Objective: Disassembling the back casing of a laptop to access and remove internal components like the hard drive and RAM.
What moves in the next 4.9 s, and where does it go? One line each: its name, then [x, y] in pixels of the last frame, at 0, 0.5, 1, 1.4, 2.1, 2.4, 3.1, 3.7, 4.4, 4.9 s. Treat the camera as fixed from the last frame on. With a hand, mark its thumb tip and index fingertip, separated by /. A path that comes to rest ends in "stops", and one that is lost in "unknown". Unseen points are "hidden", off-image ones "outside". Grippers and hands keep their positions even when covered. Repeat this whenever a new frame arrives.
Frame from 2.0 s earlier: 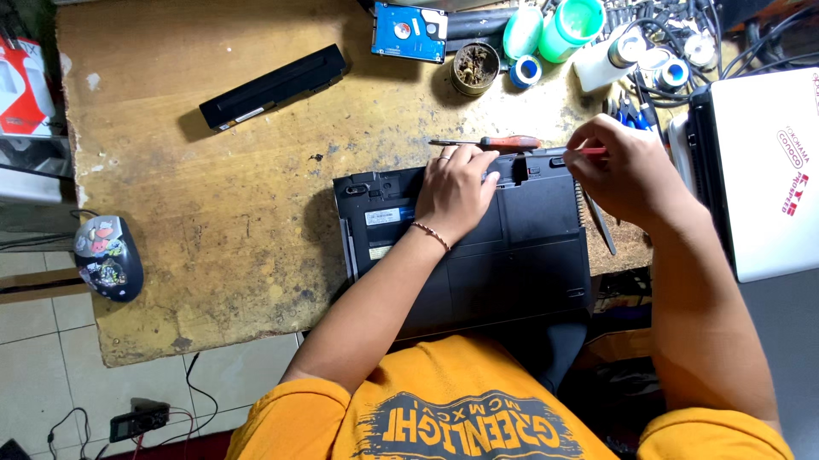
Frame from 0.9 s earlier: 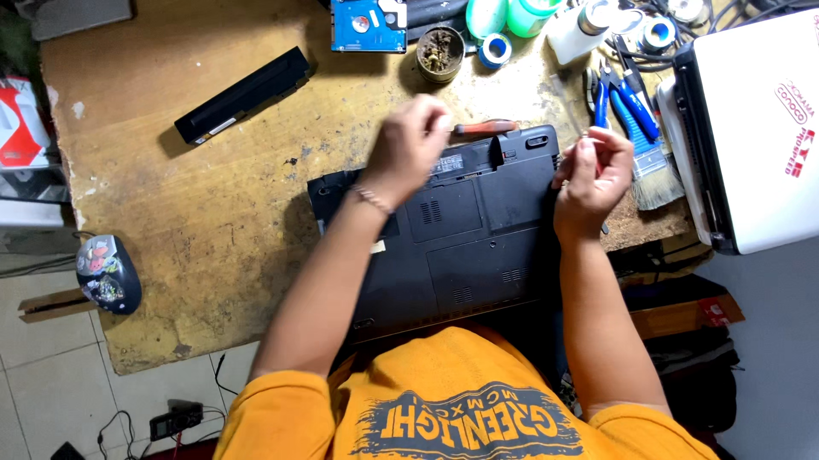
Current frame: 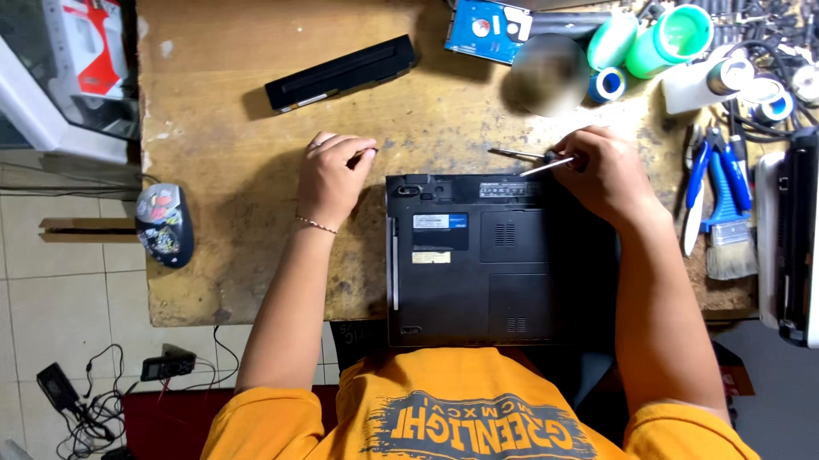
thin red-handled screwdriver: [558, 164] [588, 184] [548, 213] [647, 151] [540, 168] [536, 175] [533, 184] [551, 168] [474, 198] [466, 196]
screwdriver with orange and black handle: [537, 157] [565, 147] [542, 178] [634, 140] stops
left hand: [370, 153]/[377, 145] [445, 146]/[445, 137] [512, 163]/[509, 177] [517, 175]/[517, 175] [517, 175]/[521, 173] [518, 177]/[519, 176] [509, 175]/[507, 173] [474, 151]/[475, 136] [421, 205]/[428, 190] [403, 207]/[406, 163]
right hand: [560, 163]/[567, 158] [568, 151]/[585, 180] [539, 180]/[558, 204] [635, 150]/[650, 155] [545, 182]/[547, 165] [543, 185]/[544, 173] [537, 195]/[537, 181] [559, 183]/[563, 164] [484, 204]/[485, 194] [472, 199]/[478, 194]

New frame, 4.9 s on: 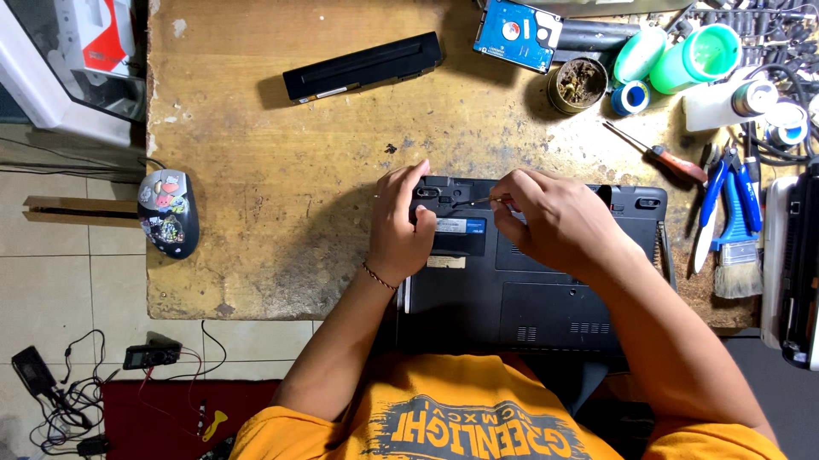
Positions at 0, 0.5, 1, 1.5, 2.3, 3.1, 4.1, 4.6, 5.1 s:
thin red-handled screwdriver: [491, 201] [463, 205] [463, 206] [448, 208] [461, 215] [455, 215] [470, 211] [491, 194] [542, 180]
left hand: [420, 207]/[428, 163] [418, 207]/[429, 164] [417, 206]/[433, 173] [423, 205]/[434, 184] [432, 202]/[440, 188] [431, 200]/[439, 188] [434, 202]/[442, 191] [443, 203]/[446, 185] [399, 158]/[396, 156]
right hand: [498, 204]/[504, 199] [472, 214]/[476, 212] [479, 206]/[486, 213] [484, 213]/[476, 208] [466, 198]/[469, 187] [461, 214]/[459, 189] [491, 206]/[472, 182] [498, 204]/[504, 189] [552, 190]/[553, 177]

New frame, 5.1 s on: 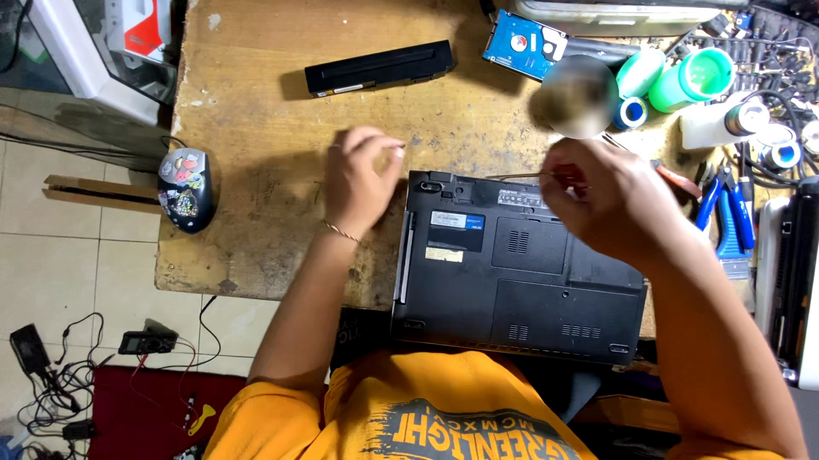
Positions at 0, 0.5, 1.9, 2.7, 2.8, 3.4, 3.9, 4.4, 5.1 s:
thin red-handled screwdriver: [537, 175] [586, 206] [561, 207] [558, 206] [558, 206] [554, 203] [553, 203] [553, 203] [544, 209]
left hand: [406, 153]/[404, 152] [395, 148]/[393, 147] [515, 233]/[515, 209] stops
right hand: [547, 185]/[547, 173] [599, 209]/[605, 208] [569, 206]/[576, 205] [565, 206]/[576, 211] [562, 206]/[574, 211] [566, 198]/[568, 203] [568, 197]/[571, 199] [564, 197]/[568, 199] [559, 208]/[571, 215]

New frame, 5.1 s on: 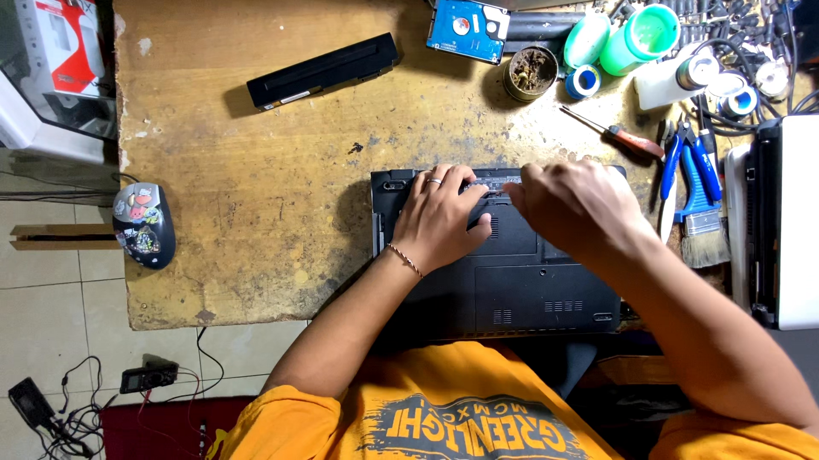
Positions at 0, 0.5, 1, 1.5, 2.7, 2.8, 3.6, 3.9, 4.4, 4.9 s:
right hand: [520, 189]/[534, 193] [501, 193]/[521, 190] [525, 188]/[514, 179] [530, 194]/[539, 193] [520, 185]/[531, 189] [521, 189]/[532, 190] [525, 190]/[529, 192] [522, 188]/[517, 186] [516, 187]/[508, 167] [529, 190]/[508, 161]

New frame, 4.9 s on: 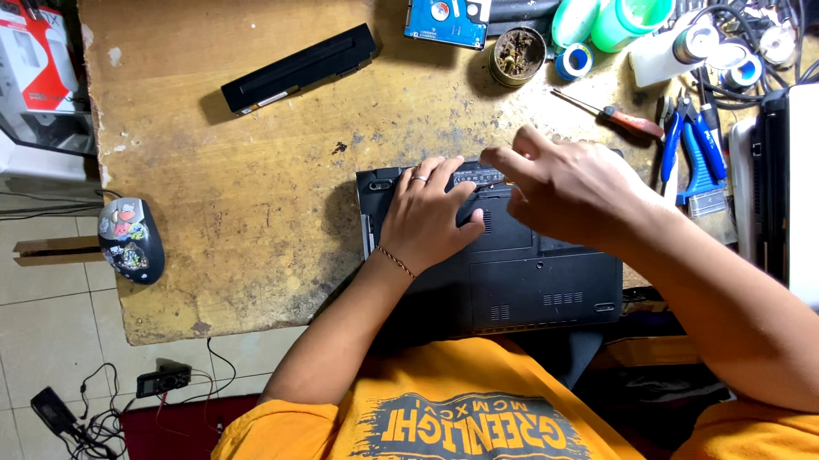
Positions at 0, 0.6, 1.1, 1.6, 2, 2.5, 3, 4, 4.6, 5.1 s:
thin red-handled screwdriver: [500, 184] [503, 183] [516, 181] [556, 202] [547, 201] [613, 184] [592, 180] [579, 177] [569, 182] [575, 178]
left hand: [475, 213]/[470, 188] [477, 208]/[469, 187] [479, 207]/[469, 185] [480, 205]/[481, 195] [475, 204]/[473, 205] [340, 152]/[343, 143] [338, 150]/[343, 142] [343, 151]/[342, 134] [444, 183]/[445, 174] [548, 234]/[535, 193]
right hand: [519, 186]/[495, 156] [517, 188]/[514, 172] [526, 183]/[532, 175] [565, 207]/[568, 201] [558, 207]/[562, 201] [616, 191]/[618, 188] [600, 183]/[606, 181] [585, 172]/[618, 184] [579, 189]/[585, 173] [583, 179]/[595, 167]

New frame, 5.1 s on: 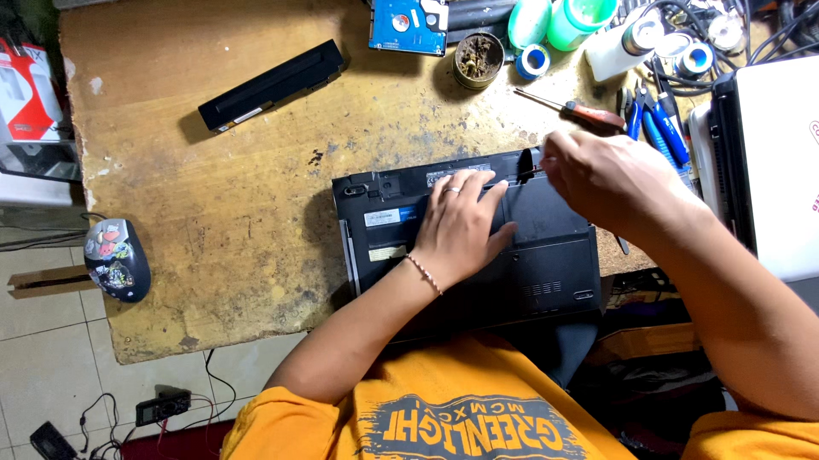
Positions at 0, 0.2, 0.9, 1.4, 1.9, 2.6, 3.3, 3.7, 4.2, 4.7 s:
thin red-handled screwdriver: [539, 170] [539, 172] [549, 169] [561, 165] [595, 162] [473, 238] [454, 214] [477, 230] [521, 324] [513, 236]
small vented laptop cover panel: [493, 217] [493, 217] [493, 217] [493, 217] [474, 226] [454, 235] [455, 238] [459, 251] [471, 264] [246, 225]
left hand: [519, 226]/[504, 188] [521, 218]/[506, 186] [520, 212]/[510, 180] [508, 192]/[509, 169] [460, 170]/[462, 168] [321, 166]/[317, 157] [317, 169]/[313, 163] [347, 188]/[346, 182] [448, 271]/[442, 228] [248, 248]/[212, 230]
right hand: [545, 170]/[556, 158] [553, 167]/[551, 148] [551, 171]/[544, 139] [571, 171]/[573, 161] [592, 171]/[603, 164] [465, 207]/[475, 204] [441, 197]/[470, 197] [453, 195]/[487, 215] [500, 279]/[522, 277] [520, 245]/[531, 236]

